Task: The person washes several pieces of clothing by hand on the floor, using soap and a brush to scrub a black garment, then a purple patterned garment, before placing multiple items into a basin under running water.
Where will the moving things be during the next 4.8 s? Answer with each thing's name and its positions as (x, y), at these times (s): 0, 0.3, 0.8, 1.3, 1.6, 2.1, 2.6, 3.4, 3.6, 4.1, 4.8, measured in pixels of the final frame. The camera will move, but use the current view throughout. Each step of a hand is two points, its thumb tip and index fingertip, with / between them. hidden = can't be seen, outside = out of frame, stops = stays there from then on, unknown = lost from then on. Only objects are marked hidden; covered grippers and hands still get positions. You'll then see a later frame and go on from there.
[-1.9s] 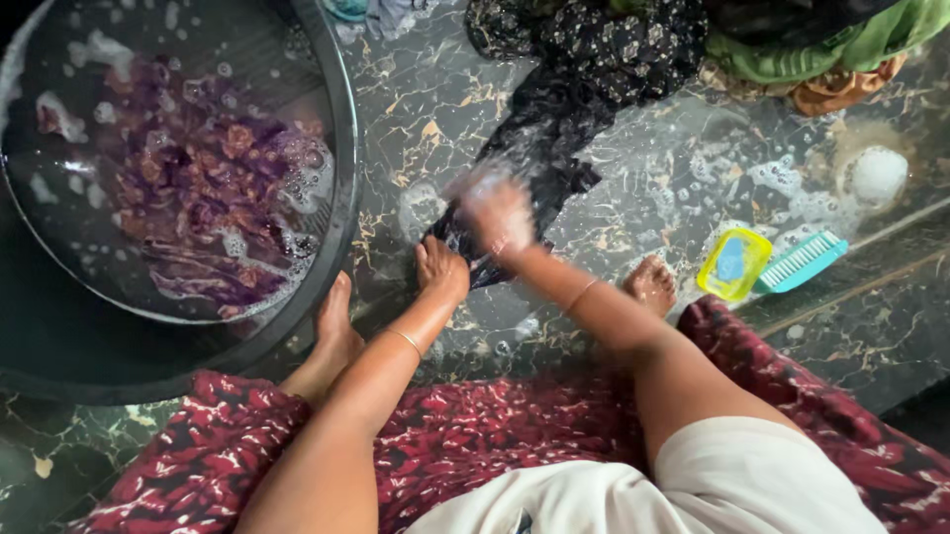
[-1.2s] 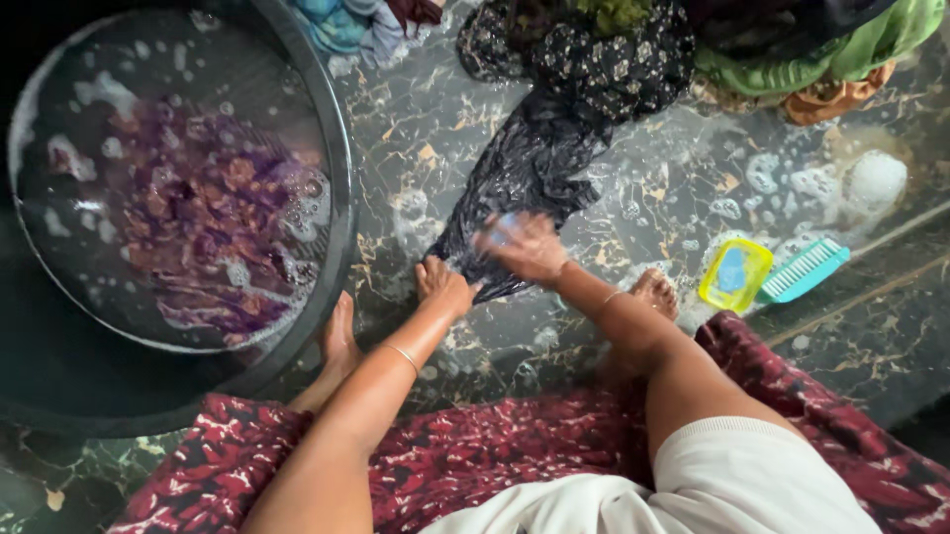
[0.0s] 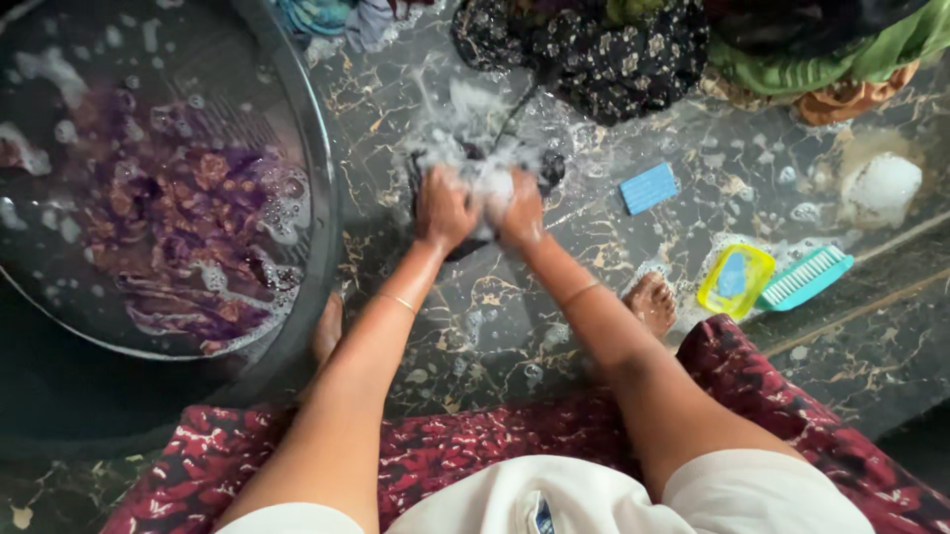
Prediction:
black garment: (484, 181) (474, 194) (453, 212) (474, 214) (480, 215) (469, 250) (474, 246) outside outside stops
blue soap bar: (649, 188) (649, 188) (649, 188) (649, 188) (649, 188) (649, 188) (649, 188) (649, 188) (649, 188) (551, 187) (304, 185)
purple patterned garment: (181, 223) (181, 223) (181, 223) (181, 223) (181, 223) (181, 223) (181, 223) (181, 223) (181, 223) (157, 240) (174, 209)
left hand: (485, 182)/(470, 176) (476, 160)/(439, 141) (481, 178)/(464, 175) (452, 187)/(432, 170) (421, 176)/(423, 189) (478, 271)/(470, 235) (463, 188)/(456, 205) (618, 48)/(612, 21) (542, 89)/(535, 92) (253, 187)/(220, 172) (163, 140)/(165, 133)
right hand: (491, 176)/(502, 155) (506, 154)/(528, 143) (481, 175)/(506, 145) (514, 150)/(510, 129) (452, 202)/(449, 209) (483, 259)/(486, 229) (491, 197)/(494, 189) outside (641, 78)/(656, 61) (545, 185)/(600, 139) (332, 103)/(293, 52)

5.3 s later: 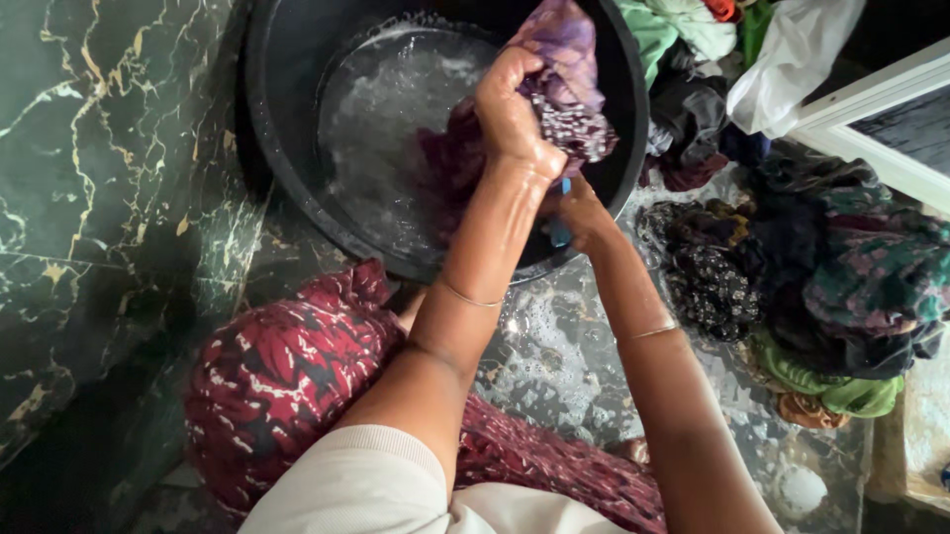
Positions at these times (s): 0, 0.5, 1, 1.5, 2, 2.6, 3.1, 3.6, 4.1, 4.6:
blue soap bar: (560, 208) hidden hidden hidden (821, 397) (560, 338) (616, 312) (653, 351) (693, 392) (658, 340)
purple patterned garment: (534, 104) (538, 108) (557, 109) (721, 201) (826, 304) (699, 335) (647, 334) (619, 311) (627, 315) (633, 312)
left hand: (535, 58)/(546, 27) (522, 51)/(521, 36) (550, 52)/(556, 43) (793, 303)/(814, 301) (742, 259)/(755, 242) (616, 230)/(625, 214) (570, 304)/(572, 300) (519, 284)/(521, 271) (523, 290)/(528, 266) (527, 293)/(536, 262)
right hand: (545, 198)/(553, 174) (528, 192)/(531, 185) (528, 186)/(536, 174) (592, 266)/(584, 254) (804, 369)/(802, 360) (562, 353)/(550, 338) (603, 317)/(608, 314) (686, 375)/(705, 380) (680, 373)/(706, 375) (638, 349)/(645, 335)

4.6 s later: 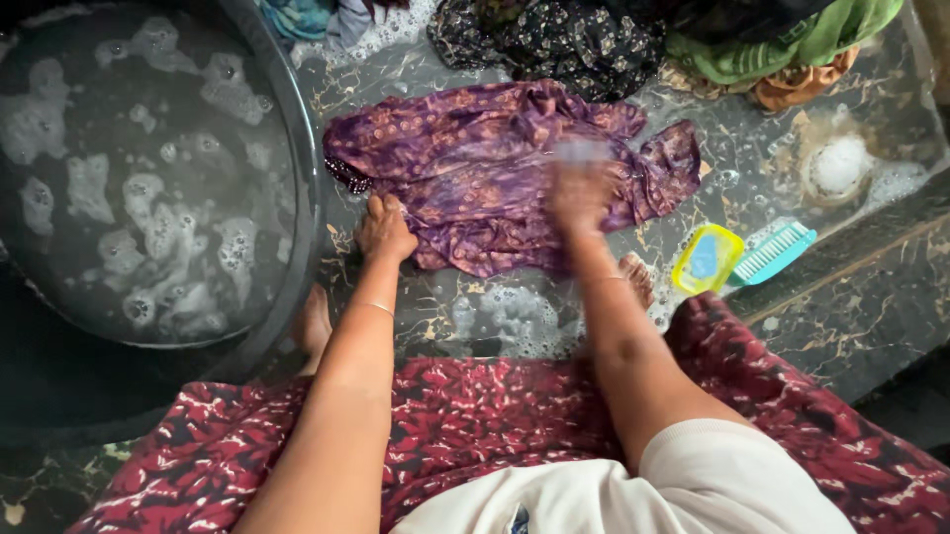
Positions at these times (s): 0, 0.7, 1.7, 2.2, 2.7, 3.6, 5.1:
blue soap bar: (580, 151) (567, 127) hidden hidden (878, 59) (606, 168) (464, 212)
purple patterned garment: (502, 175) (514, 202) (506, 211) (515, 204) (609, 21) (533, 115) (534, 116)
left hand: (409, 234)/(392, 196) (453, 236)/(417, 225) (447, 239)/(410, 225) (450, 128)/(446, 125) unknown
right hand: (562, 183)/(559, 162) (555, 144)/(560, 115) (558, 177)/(573, 140) (578, 193)/(593, 172) (815, 60)/(891, 30) (589, 183)/(588, 149) (476, 244)/(460, 222)

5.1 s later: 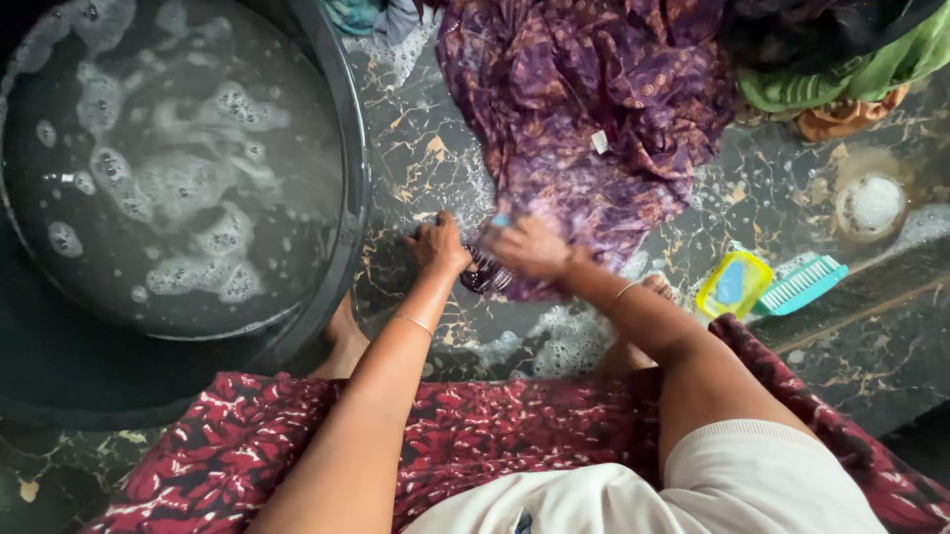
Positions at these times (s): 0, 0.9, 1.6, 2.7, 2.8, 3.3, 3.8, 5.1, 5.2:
blue soap bar: (502, 224) (620, 176) (653, 158) (562, 166) (618, 135) (585, 153) (508, 197) hidden hidden
purple patterned garment: (579, 133) (560, 146) (561, 162) (551, 165) (549, 164) (554, 169) (558, 159) (556, 158) (547, 153)
left hand: (473, 262)/(443, 218) (466, 221)/(465, 218) (478, 274)/(480, 265) (475, 313)/(471, 296) (484, 304)/(481, 299) (474, 327)/(451, 307) (473, 324)/(453, 305) (490, 159)/(481, 168) (492, 148)/(480, 151)
right hand: (511, 256)/(496, 234) (609, 173)/(635, 161) (629, 152)/(649, 149) (547, 186)/(542, 169) (587, 155)/(593, 134) (573, 187)/(565, 171) (504, 224)/(496, 201) (595, 163)/(594, 135) (585, 182)/(588, 159)

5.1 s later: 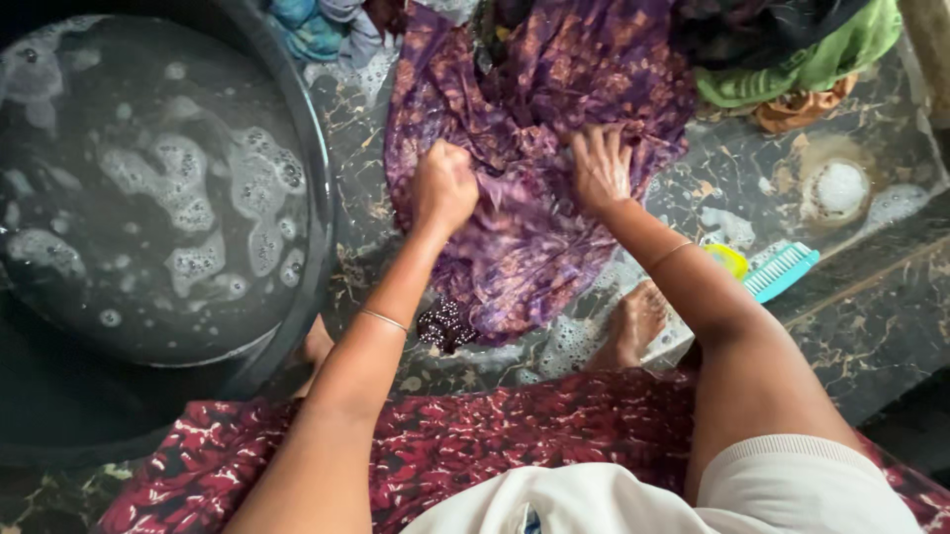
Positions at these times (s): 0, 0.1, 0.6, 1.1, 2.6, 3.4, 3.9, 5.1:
blue soap bar: hidden hidden (560, 270) (597, 292) (599, 138) (481, 251) hidden hidden
purple patterned garment: (531, 163) (522, 159) (528, 163) (498, 196) (561, 202) (563, 199) (549, 206) (594, 213)
left hand: (465, 170)/(457, 179) (466, 158)/(454, 163) (520, 253)/(498, 232) (477, 267)/(449, 244) (418, 287)/(393, 260) (397, 297)/(371, 275) (401, 284)/(375, 267) (521, 307)/(489, 239)
right hand: (571, 166)/(568, 137) (564, 185)/(565, 161) (543, 288)/(514, 281) (571, 334)/(530, 328) (624, 134)/(645, 114) (494, 240)/(500, 218) (673, 208)/(698, 193) (660, 221)/(686, 211)

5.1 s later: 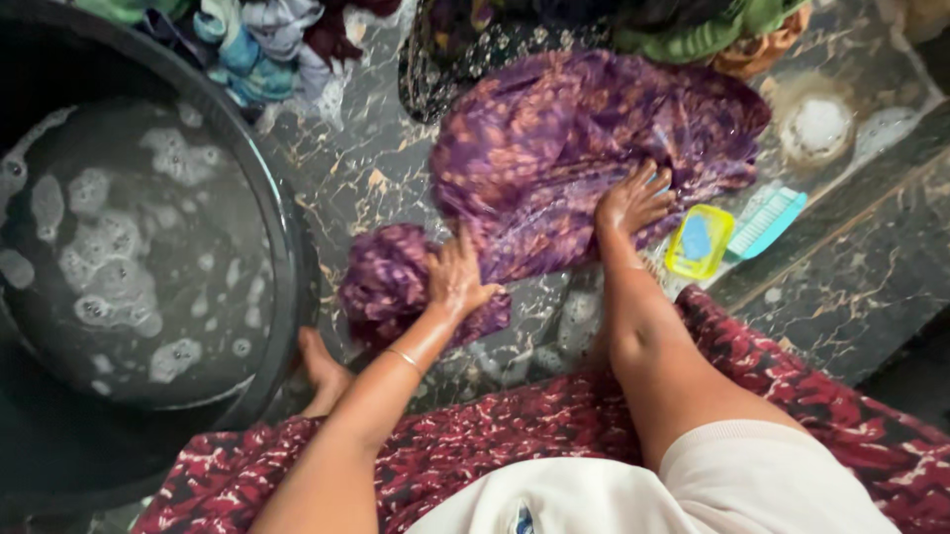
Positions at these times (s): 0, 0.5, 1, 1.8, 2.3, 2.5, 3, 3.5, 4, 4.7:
blue soap bar: hidden (428, 242) (481, 204) (575, 135) (607, 113) (623, 103) (707, 68) (548, 162) (437, 228) (470, 189)
purple patterned garment: (557, 178) (518, 186) (510, 198) (510, 216) (514, 232) (517, 236) (486, 210) (482, 207) (473, 210) (452, 217)
left hand: (499, 283)/(456, 224) (380, 275)/(371, 255) (403, 275)/(377, 247) (482, 270)/(483, 249) (479, 286)/(473, 237) (473, 283)/(462, 219) (393, 231)/(389, 188) (395, 249)/(389, 244) (381, 232)/(379, 230) (446, 263)/(413, 202)
right hand: (629, 172)/(653, 157) (442, 261)/(392, 246) (648, 173)/(681, 162) (567, 130)/(571, 114) (544, 154)/(546, 139) (667, 50)/(669, 46) (673, 55)/(707, 45) (539, 171)/(551, 153) (461, 233)/(444, 204) (479, 214)/(459, 189)

